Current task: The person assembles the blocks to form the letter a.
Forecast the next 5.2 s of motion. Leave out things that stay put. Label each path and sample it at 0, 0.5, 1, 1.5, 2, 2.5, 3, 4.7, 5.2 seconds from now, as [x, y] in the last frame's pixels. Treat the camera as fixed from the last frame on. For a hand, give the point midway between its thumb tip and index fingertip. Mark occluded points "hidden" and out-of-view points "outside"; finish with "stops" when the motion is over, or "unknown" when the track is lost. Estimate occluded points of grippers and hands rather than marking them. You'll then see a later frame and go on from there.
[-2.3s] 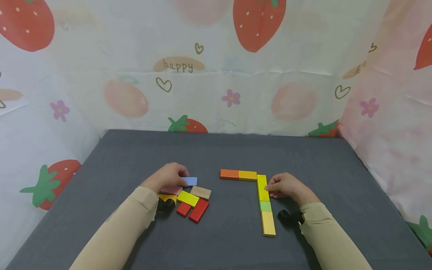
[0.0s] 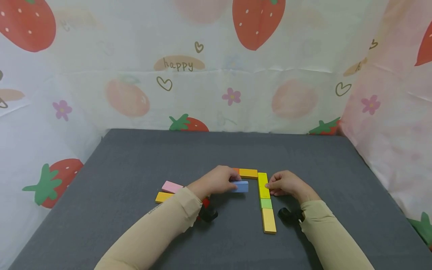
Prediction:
blue rectangular block: [239, 187] [248, 195] [249, 199] stops
left hand: [235, 182] [244, 191] [245, 193] [246, 193] [246, 192] [245, 193] [236, 185] [203, 187] [202, 186]

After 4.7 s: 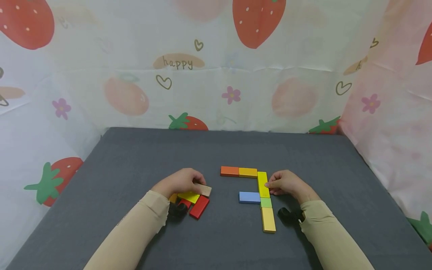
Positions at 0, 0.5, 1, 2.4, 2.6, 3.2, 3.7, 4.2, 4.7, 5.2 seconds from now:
natural wood rectangular block: [203, 190] [202, 188] [207, 184] [229, 196] stops
left hand: [202, 186] [201, 184] [207, 180] [227, 189] [227, 190] [226, 189] [217, 184] [210, 192] [204, 200] [202, 202]

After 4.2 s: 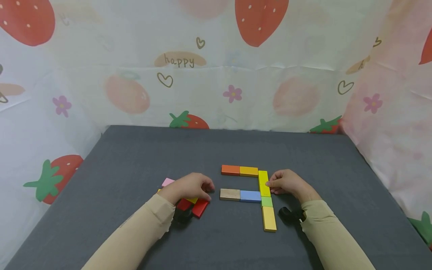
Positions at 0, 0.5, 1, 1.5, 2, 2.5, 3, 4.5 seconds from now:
long red block: [200, 207] [201, 205] [201, 206] [202, 204] [210, 200] [212, 201] stops
left hand: [211, 191] [205, 198] [203, 201] [207, 193] [211, 187] [212, 189] [212, 189] [204, 183]

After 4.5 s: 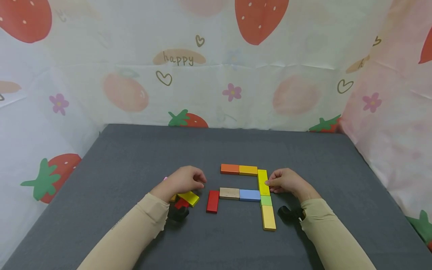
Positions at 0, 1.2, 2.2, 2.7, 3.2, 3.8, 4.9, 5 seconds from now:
bright yellow rectangular block: [189, 198] [189, 196] [197, 191] [206, 194] [216, 217] [211, 227] [215, 226] [216, 226]
left hand: [203, 182] [190, 194] [198, 188] [207, 188] [213, 207] [206, 216] stops

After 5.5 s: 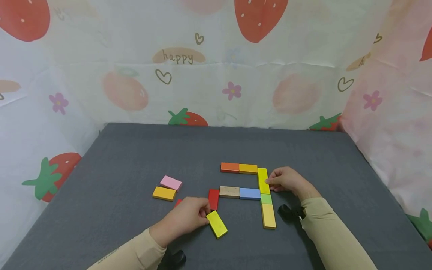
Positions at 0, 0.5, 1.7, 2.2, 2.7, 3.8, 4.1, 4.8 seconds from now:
orange-yellow rectangular block: [164, 194] [164, 194] [164, 194] [164, 194] [166, 194] [165, 198] [170, 195] [209, 196]
left hand: [207, 213] [217, 217] [187, 191] [168, 190] [165, 190] [168, 193] [171, 190] [208, 191]

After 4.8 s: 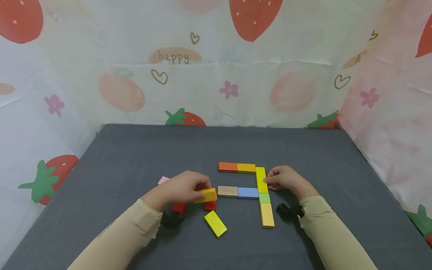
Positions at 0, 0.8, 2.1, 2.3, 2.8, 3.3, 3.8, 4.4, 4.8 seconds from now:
orange-yellow rectangular block: [206, 196] [240, 216] [239, 233] stops
left hand: [206, 191] [238, 209] [236, 223] [236, 224] [237, 225] [231, 214] [200, 195] [179, 201] [179, 204]

